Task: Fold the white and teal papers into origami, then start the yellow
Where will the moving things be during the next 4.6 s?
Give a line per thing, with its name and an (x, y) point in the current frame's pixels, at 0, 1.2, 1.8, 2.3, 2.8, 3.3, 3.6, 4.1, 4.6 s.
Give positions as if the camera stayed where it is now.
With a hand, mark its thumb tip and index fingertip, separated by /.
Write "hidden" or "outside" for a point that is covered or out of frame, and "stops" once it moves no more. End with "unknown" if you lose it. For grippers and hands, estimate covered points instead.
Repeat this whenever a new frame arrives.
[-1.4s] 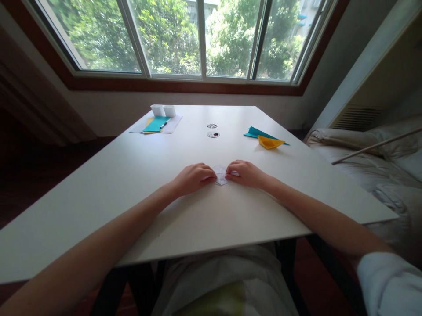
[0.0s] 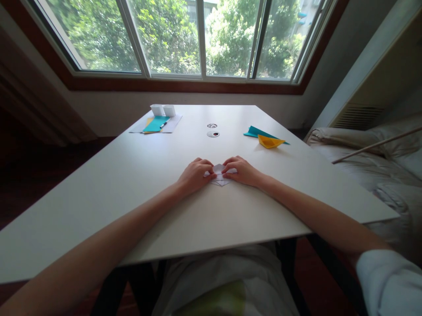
white origami paper: (220, 175) (220, 176) (218, 176) (221, 172) (220, 165) (219, 172) (218, 176) stops
left hand: (215, 174)/(213, 177) (216, 175)/(210, 178) (216, 182)/(212, 170) (214, 183)/(214, 157) (209, 168)/(208, 165) (206, 175)/(212, 173) (213, 188)/(217, 177) (215, 186)/(219, 184) (216, 187)/(217, 185)
right hand: (224, 175)/(223, 174) (223, 176)/(230, 174) (225, 173)/(225, 173) (226, 171)/(224, 168) (229, 165)/(227, 164) (230, 175)/(226, 174) (230, 177)/(228, 179) (228, 189)/(227, 184) (227, 182)/(226, 183)

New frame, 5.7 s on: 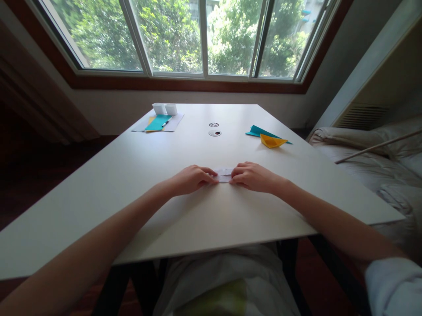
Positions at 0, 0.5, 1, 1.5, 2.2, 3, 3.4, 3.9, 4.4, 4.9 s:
left hand: (210, 181)/(221, 184) (215, 183)/(219, 184) (222, 177)/(220, 176) (222, 177)/(220, 176) (219, 179)/(218, 181) (219, 178)/(209, 181) (215, 177)/(213, 177) (215, 181)/(223, 181) (218, 193)/(224, 184) (219, 180)/(218, 184)
right hand: (234, 183)/(231, 186) (236, 182)/(237, 183) (228, 175)/(229, 173) (227, 175)/(226, 173) (228, 176)/(226, 178) (231, 177)/(238, 175) (232, 177)/(224, 178) (234, 177)/(223, 179) (235, 186)/(224, 180) (229, 178)/(228, 180)

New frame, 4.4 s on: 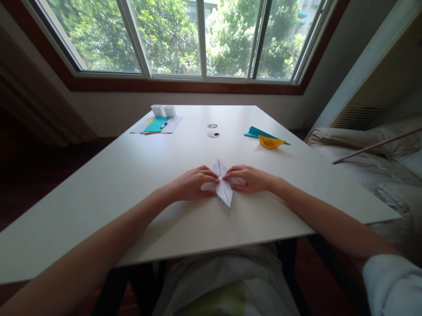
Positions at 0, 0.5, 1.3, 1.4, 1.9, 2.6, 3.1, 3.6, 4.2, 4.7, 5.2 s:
left hand: (216, 195)/(222, 185) (217, 181)/(217, 185) (220, 186)/(219, 184) (221, 188)/(219, 184) (219, 183)/(217, 182) (217, 184)/(217, 184) (215, 190)/(219, 186) (215, 192)/(220, 185) (218, 184)/(225, 187) (214, 178)/(216, 180) (213, 178)/(216, 179)
right hand: (233, 187)/(223, 181) (227, 179)/(226, 181) (227, 185)/(225, 181) (226, 187)/(225, 180) (226, 187)/(225, 179) (227, 187)/(224, 180) (228, 186)/(224, 183) (231, 185)/(224, 183) (226, 184)/(223, 180) stops

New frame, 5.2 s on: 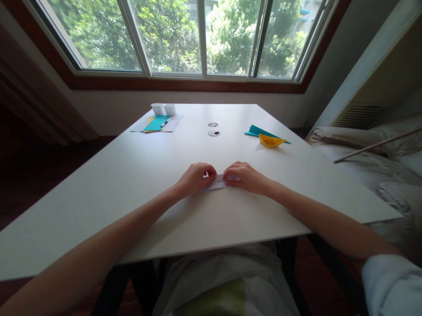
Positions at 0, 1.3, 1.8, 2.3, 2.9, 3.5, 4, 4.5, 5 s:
left hand: (213, 177)/(216, 178) (212, 188)/(216, 189) (216, 199)/(220, 186) (215, 184)/(220, 182) (212, 177)/(219, 174) (214, 176)/(215, 177) (220, 178)/(218, 178) (214, 177)/(214, 174) (216, 176)/(216, 179)
right hand: (226, 183)/(224, 181) (234, 189)/(226, 186) (237, 193)/(229, 188) (231, 183)/(229, 181) (231, 174)/(228, 175) (229, 178)/(228, 177) (231, 176)/(228, 175) (222, 186)/(220, 177) (225, 181)/(223, 177)

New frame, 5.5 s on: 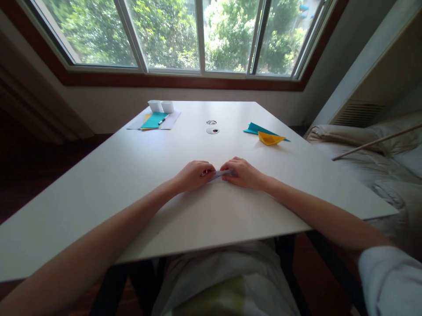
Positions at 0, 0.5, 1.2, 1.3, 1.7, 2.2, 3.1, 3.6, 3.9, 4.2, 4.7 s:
left hand: (214, 173)/(215, 177) (212, 174)/(214, 176) (215, 189)/(220, 185) (216, 192)/(222, 183) (216, 197)/(219, 180) (211, 179)/(213, 170) (216, 177)/(211, 163) (216, 178)/(214, 172) (212, 180)/(215, 179) (214, 179)/(217, 180) (219, 181)/(212, 172)
right hand: (225, 177)/(221, 173) (225, 175)/(222, 174) (235, 189)/(222, 182) (237, 198)/(221, 180) (232, 203)/(221, 178) (230, 184)/(221, 185) (225, 178)/(224, 166) (226, 178)/(225, 166) (226, 178)/(224, 175) (230, 177)/(224, 178) (226, 181)/(224, 173)

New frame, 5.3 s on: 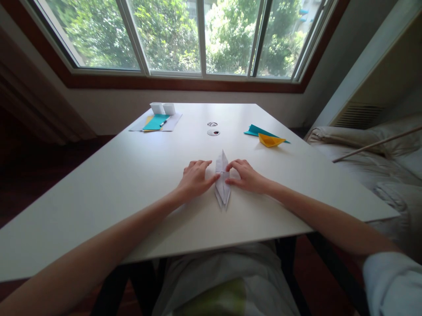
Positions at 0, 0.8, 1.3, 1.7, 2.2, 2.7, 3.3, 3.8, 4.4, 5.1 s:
white origami paper: (222, 179) (220, 169) (222, 170) (243, 139) (224, 177) (223, 182) (223, 169) stops
left hand: (218, 174)/(214, 164) (221, 167)/(220, 168) (222, 167)/(219, 169) (216, 165)/(214, 163) (215, 173)/(219, 170) (213, 185)/(221, 181) (218, 176)/(219, 173) (216, 181)/(226, 183) (213, 185)/(227, 187) (216, 174)/(216, 171)
right hand: (226, 181)/(227, 173) (226, 168)/(222, 166) (226, 167)/(224, 166) (243, 149)/(244, 148) (231, 172)/(226, 172) (232, 184)/(225, 179) (228, 175)/(225, 157) (227, 176)/(222, 176) (225, 178)/(223, 173) (225, 178)/(228, 167)

